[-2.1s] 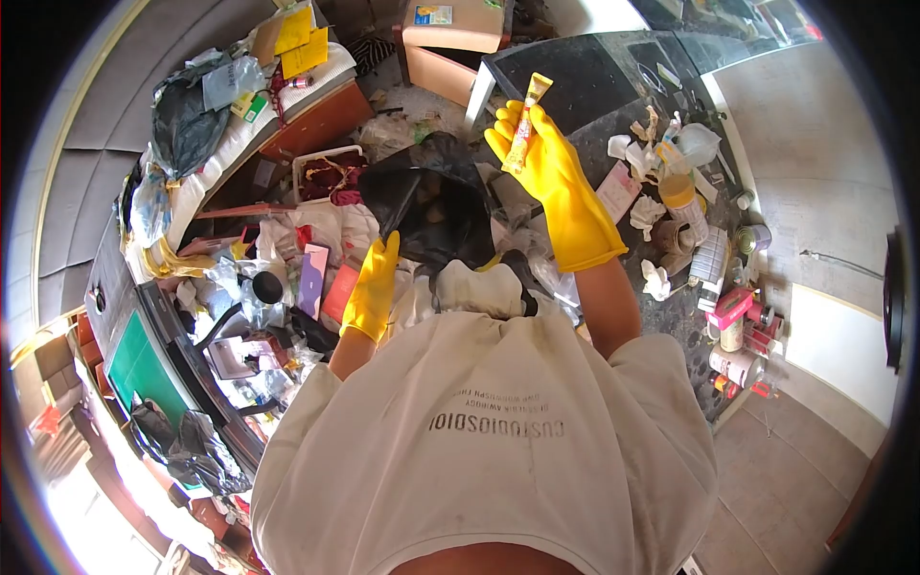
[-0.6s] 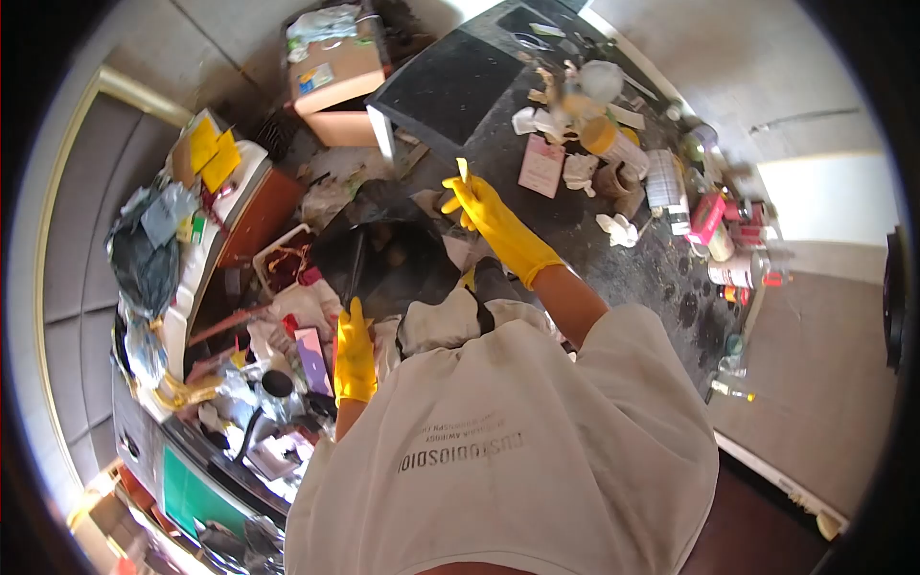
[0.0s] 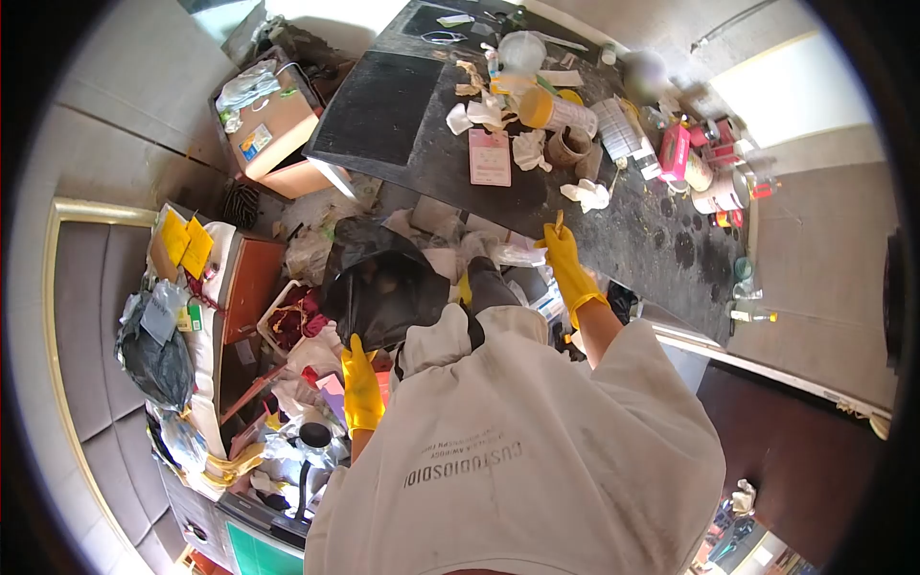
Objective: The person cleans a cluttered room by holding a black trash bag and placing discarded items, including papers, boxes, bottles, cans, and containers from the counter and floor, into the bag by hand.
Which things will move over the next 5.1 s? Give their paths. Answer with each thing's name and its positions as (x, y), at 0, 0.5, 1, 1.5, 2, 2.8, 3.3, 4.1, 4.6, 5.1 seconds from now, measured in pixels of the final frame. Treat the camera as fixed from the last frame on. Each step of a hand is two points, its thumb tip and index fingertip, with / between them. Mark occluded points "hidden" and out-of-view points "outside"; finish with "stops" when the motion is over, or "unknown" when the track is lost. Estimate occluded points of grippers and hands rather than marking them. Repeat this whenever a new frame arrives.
black trash bag: (382, 285) (388, 282) (389, 276) (394, 272) (393, 270) (400, 264) (404, 261) (419, 250) (438, 244) (440, 240)
small gold tube: (559, 223) (562, 230) (579, 231) (594, 225) (584, 216) (600, 218) (602, 228) (636, 223) stops
bright pink box: (673, 151) (673, 151) (673, 151) (673, 151) (673, 151) (673, 151) (673, 151) (673, 151) (673, 151) (691, 126)
left hand: (352, 340)/(358, 333) (355, 333)/(359, 326) (351, 326)/(354, 320) (351, 318)/(356, 315) (355, 313)/(358, 312) (369, 303)/(366, 298) (373, 295)/(369, 289) (396, 263)/(390, 256) (421, 239)/(412, 231) (423, 244)/(413, 234)
right hand: (546, 224)/(545, 225) (562, 228)/(547, 236) (577, 231)/(564, 238) (599, 217)/(577, 224) (590, 211)/(573, 219) (617, 211)/(599, 211) (621, 218)/(608, 220) (651, 210)/(643, 214) (677, 182)/(685, 188) (691, 140)/(701, 139)

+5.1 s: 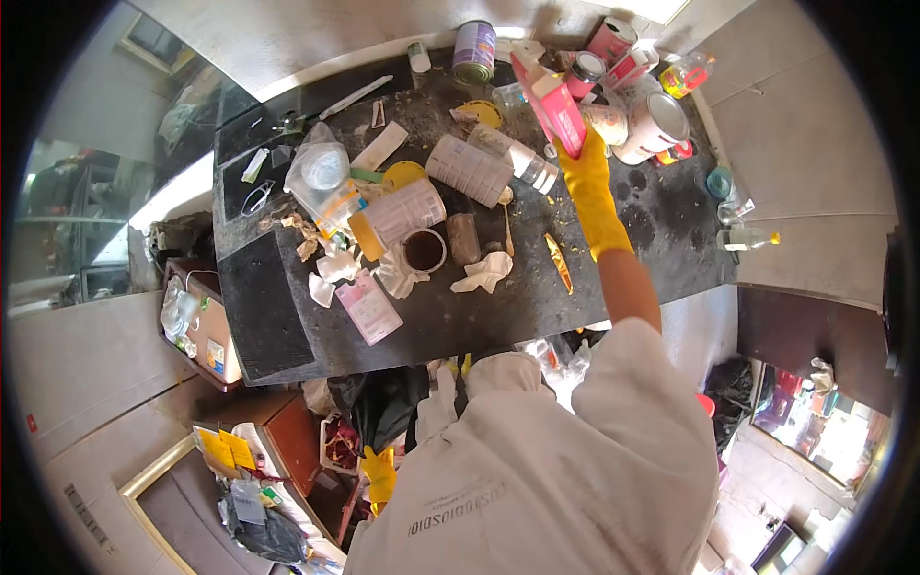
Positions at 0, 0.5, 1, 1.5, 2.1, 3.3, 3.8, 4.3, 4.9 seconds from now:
black trash bag: (379, 405) (363, 418) (344, 446) (334, 487) (343, 460) (348, 450) (334, 476) (357, 450) (350, 430)
bright pink box: (552, 105) (381, 348) (372, 470) (363, 452) (329, 470) hidden hidden hidden hidden
white canister with yellow lid: (397, 218) (397, 218) (397, 218) (397, 218) (397, 218) (344, 367) (368, 462) hidden hidden
left hand: (367, 424)/(357, 414) (371, 466)/(357, 455) (370, 488)/(370, 480) (378, 523)/(356, 517) (376, 503)/(359, 497) (382, 497)/(361, 491) (380, 517)/(365, 508) (380, 495)/(376, 489) (403, 492)/(381, 485)
right hand: (558, 137)/(573, 120) (406, 368)/(387, 319) (399, 464)/(385, 458) (370, 454)/(368, 443) (315, 431)/(303, 415) (325, 396)/(303, 360) (380, 464)/(361, 453) (325, 276)/(327, 260) (313, 227)/(314, 218)

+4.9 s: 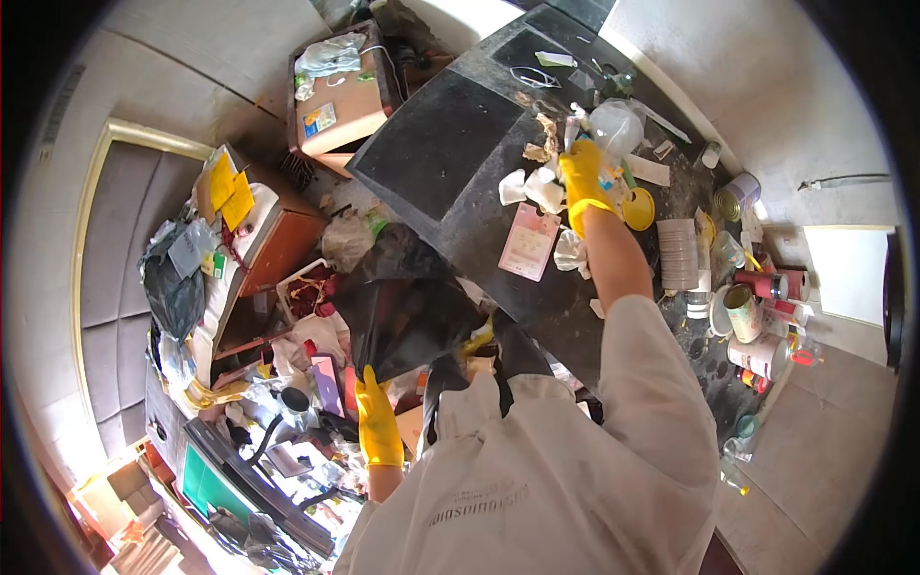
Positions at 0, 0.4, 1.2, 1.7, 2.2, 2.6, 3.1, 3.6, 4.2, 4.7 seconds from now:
black trash bag: (402, 305) (387, 321) hidden hidden hidden (371, 334) (372, 339) (372, 342) (374, 339) (337, 354)
white toothpaste tube with red end: (574, 129) (565, 192) (418, 231) (425, 218) (427, 230) (444, 237) (448, 253) (464, 268) (458, 275) (387, 324)
left hand: (385, 399)/(373, 374) (362, 387)/(353, 369) unknown
right hand: (559, 148)/(563, 145) (581, 171)/(563, 169) (433, 258)/(397, 267) (450, 238)/(427, 269) (428, 248)/(430, 244) (446, 243)/(437, 242) (445, 249)/(433, 258) (455, 237)/(448, 272) (453, 253)/(461, 291) (377, 315)/(374, 310)

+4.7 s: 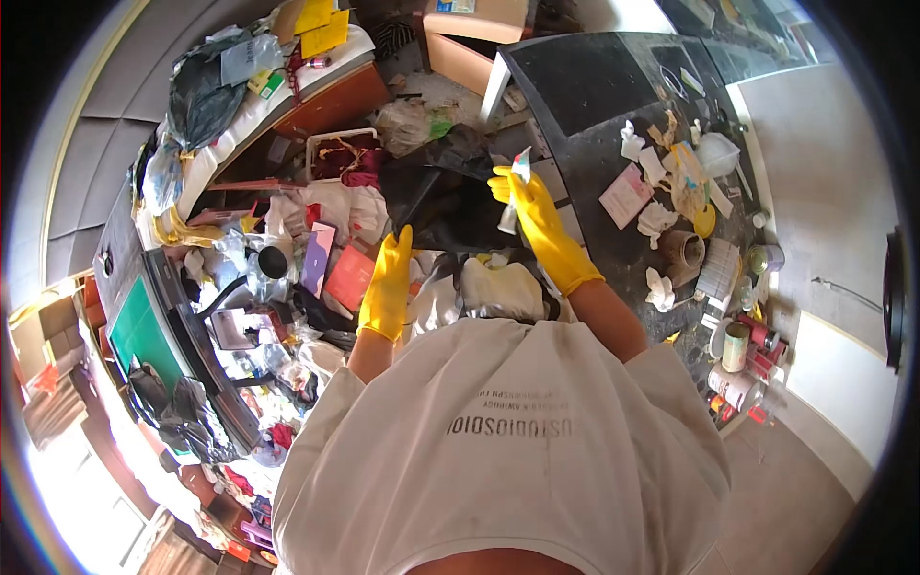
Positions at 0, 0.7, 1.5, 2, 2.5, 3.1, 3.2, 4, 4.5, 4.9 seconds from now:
black trash bag: (446, 194) (466, 198) (509, 196) (465, 187) (476, 198) (487, 200) (491, 197) (484, 191) (519, 211) (515, 209)
brown cup: (683, 252) (683, 252) (657, 228) (458, 212) hidden hidden hidden hidden hidden hidden
flat pale pink packet: (625, 196) (625, 196) (625, 196) (625, 196) (625, 196) (642, 188) (633, 187) hidden hidden hidden
crumpled stained tissue: (655, 221) (655, 221) (655, 221) (655, 221) (655, 221) (655, 221) (655, 221) (655, 221) (661, 243) (708, 199)
left hand: (404, 269)/(406, 232) (406, 255)/(408, 228) (436, 210)/(450, 213) (420, 244)/(421, 228) (416, 256)/(420, 248) (425, 255)/(427, 248) (427, 253)/(429, 246) (419, 249)/(421, 240) (448, 237)/(448, 229) (456, 241)/(452, 233)
right hand: (516, 175)/(500, 172) (644, 217)/(663, 214) (655, 253)/(664, 247) (514, 211)/(516, 192) (603, 220)/(616, 204) (618, 190)/(653, 185) (627, 197)/(649, 189) (553, 203)/(571, 180) (657, 246)/(665, 240) (692, 196)/(716, 196)

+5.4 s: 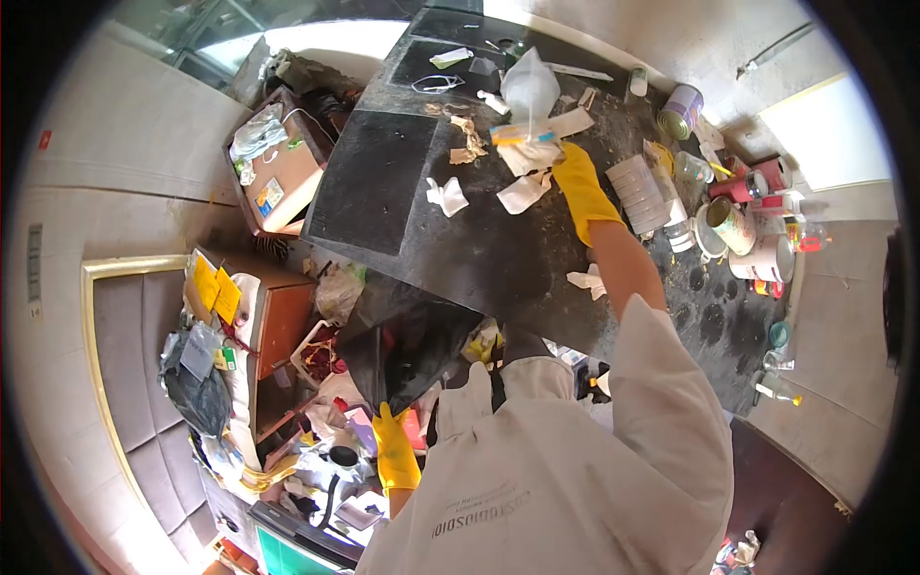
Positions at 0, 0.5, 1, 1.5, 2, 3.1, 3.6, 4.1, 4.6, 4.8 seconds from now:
black trash bag: (402, 339) (398, 352) (374, 378) (348, 407) (350, 402) (398, 348) (393, 341) (388, 356) (383, 360) (381, 368)
crumpled stained tissue: (556, 176) (568, 193) (463, 307) (393, 406) hidden hidden hidden hidden hidden hidden
bunch of dirty paper wrappers with yellow lid: (540, 147) (559, 150) (453, 274) (386, 389) (391, 384) hidden hidden hidden hidden hidden
clear plastic bag with round container: (529, 89) (560, 99) (589, 109) stops
small blue and orange box: (520, 134) (534, 128) (548, 123) stops
folded white tissue: (523, 193) (486, 197) stops
left hand: (393, 414)/(390, 404) (389, 429)/(372, 416) (383, 444)/(369, 432) (381, 457)/(364, 443) (381, 457)/(364, 442) (391, 421)/(393, 419) (381, 416)/(382, 409) (379, 429)/(382, 420) (389, 431)/(384, 419) (387, 432)/(382, 419)
right hand: (552, 154)/(560, 148) (578, 192)/(573, 176) (466, 308)/(456, 294) (380, 407)/(376, 399) (382, 390)/(385, 384) (483, 133)/(500, 135) (500, 149)/(487, 183) (452, 192)/(450, 240) (403, 287)/(421, 316) (384, 360)/(409, 369)

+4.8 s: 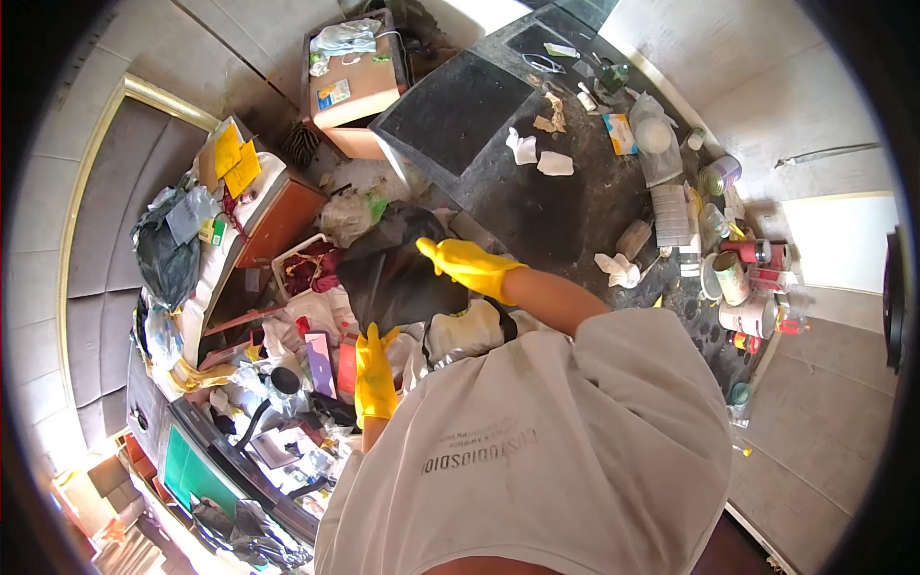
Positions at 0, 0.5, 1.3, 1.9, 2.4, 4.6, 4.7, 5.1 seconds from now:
black trash bag: (398, 273) (408, 270) (413, 263) (403, 261) (416, 261) (375, 278) (369, 282) (340, 262)
clear plastic bag with round container: (655, 138) (655, 138) (655, 138) (655, 138) (650, 125) (432, 215) (420, 240) (378, 273)
crumpled white tissue: (522, 145) (520, 144) (460, 211) hidden hidden hidden hidden hidden
folded white tissue: (555, 164) (555, 164) (474, 225) hidden hidden hidden hidden hidden
left hand: (378, 341)/(376, 327) (375, 341)/(374, 330) (372, 333)/(378, 323) (357, 319)/(366, 311) (358, 304)/(361, 306) (356, 340)/(358, 315) (358, 339)/(354, 316) (368, 340)/(362, 317)
right hand: (430, 248)/(444, 271) (490, 164)/(510, 136) (465, 215)/(456, 209) (521, 196)/(537, 177) (641, 128)/(666, 112) (428, 224)/(418, 208) (427, 256)/(415, 244) (390, 285)/(390, 272)

